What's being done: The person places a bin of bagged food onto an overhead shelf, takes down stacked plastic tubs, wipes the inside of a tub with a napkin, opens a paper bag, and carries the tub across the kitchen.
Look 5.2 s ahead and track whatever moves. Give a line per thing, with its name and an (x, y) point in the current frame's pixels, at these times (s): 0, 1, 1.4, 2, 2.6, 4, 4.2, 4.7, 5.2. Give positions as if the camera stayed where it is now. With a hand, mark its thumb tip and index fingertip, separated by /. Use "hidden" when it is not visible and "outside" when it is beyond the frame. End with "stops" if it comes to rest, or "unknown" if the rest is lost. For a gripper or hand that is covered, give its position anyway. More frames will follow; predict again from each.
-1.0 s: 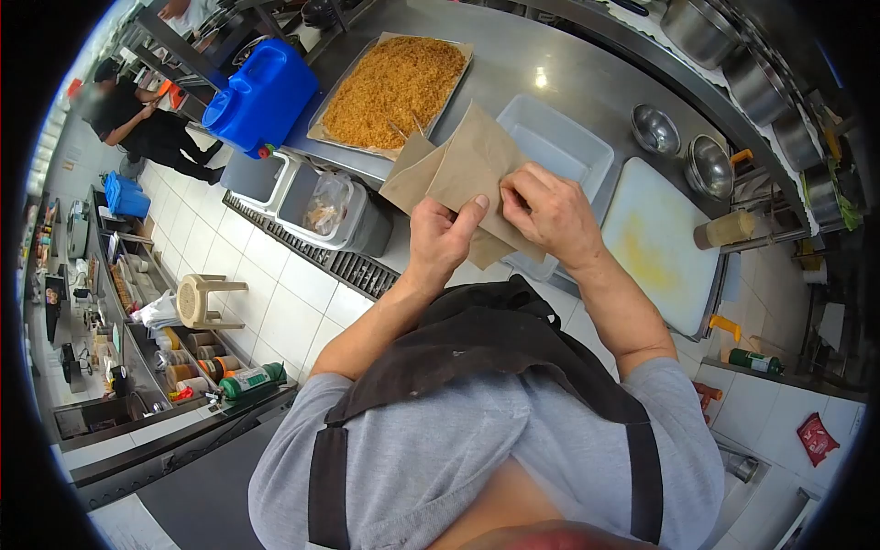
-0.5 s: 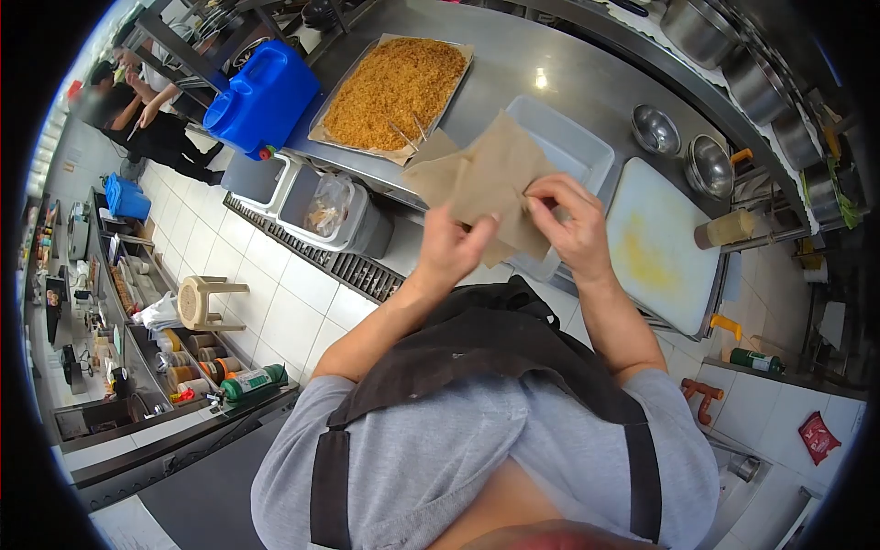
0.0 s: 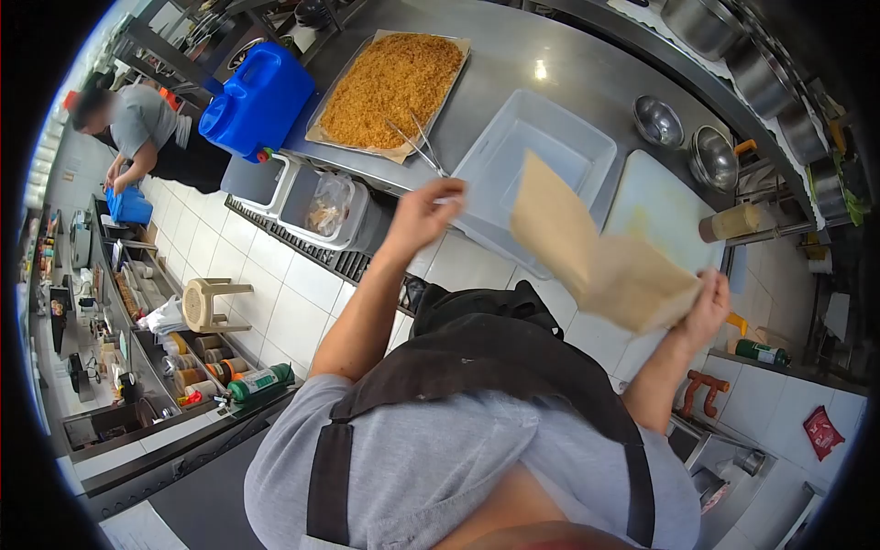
brown paper bag: (602, 258) (623, 334) (609, 320) (528, 263) (511, 255) (530, 309) (498, 302) (305, 258) (221, 248)
clear plastic tub: (529, 179) (529, 179) (529, 179) (529, 179) (529, 179) (530, 170) (462, 174) (212, 246) (180, 266)
paper-lined tray of golden fried crumbs: (390, 92) (390, 92) (390, 92) (379, 93) (390, 79) (388, 33) stops
metal tongs: (421, 146) (393, 129) (364, 88) (336, 91) (336, 91) hidden hidden hidden hidden
left hand: (458, 205)/(459, 191) (419, 144)/(422, 154) (385, 105)/(387, 118) (343, 134)/(343, 138) (363, 126)/(371, 125) (453, 186)/(448, 175) (370, 210)/(366, 200) (207, 320)/(206, 314) (177, 319)/(178, 311)
right hand: (710, 271)/(700, 274) (679, 291)/(673, 303) (667, 271)/(662, 284) (584, 209)/(581, 224) (565, 201)/(562, 219) (559, 268)/(561, 274) (506, 267)/(509, 272) (283, 226)/(296, 228) (204, 225)/(212, 223)

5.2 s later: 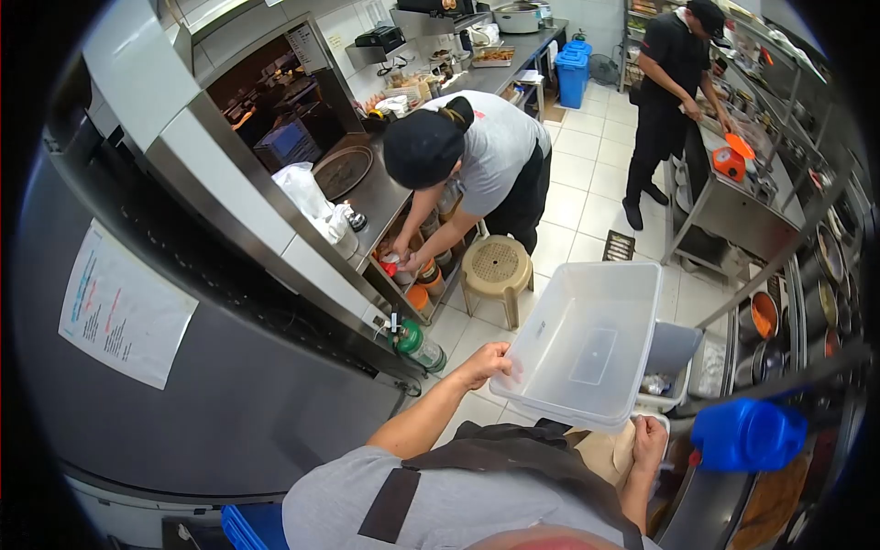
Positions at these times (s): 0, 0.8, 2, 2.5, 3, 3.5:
brown paper bag: (608, 451) (700, 274) (768, 281) (792, 318) (816, 322) (835, 266)
clear plastic tub: (583, 342) (671, 206) (797, 243) (833, 259) (821, 221) (789, 187)
left hand: (509, 365)/(521, 359) (628, 198)/(635, 201) (778, 208)/(776, 208) (819, 228)/(817, 226) (812, 212)/(811, 211) (788, 189)/(786, 187)
right hand: (641, 416)/(640, 424) (718, 250)/(716, 255) (784, 271)/(783, 277) (798, 322)/(796, 329) (821, 323)/(819, 328) (838, 256)/(837, 260)

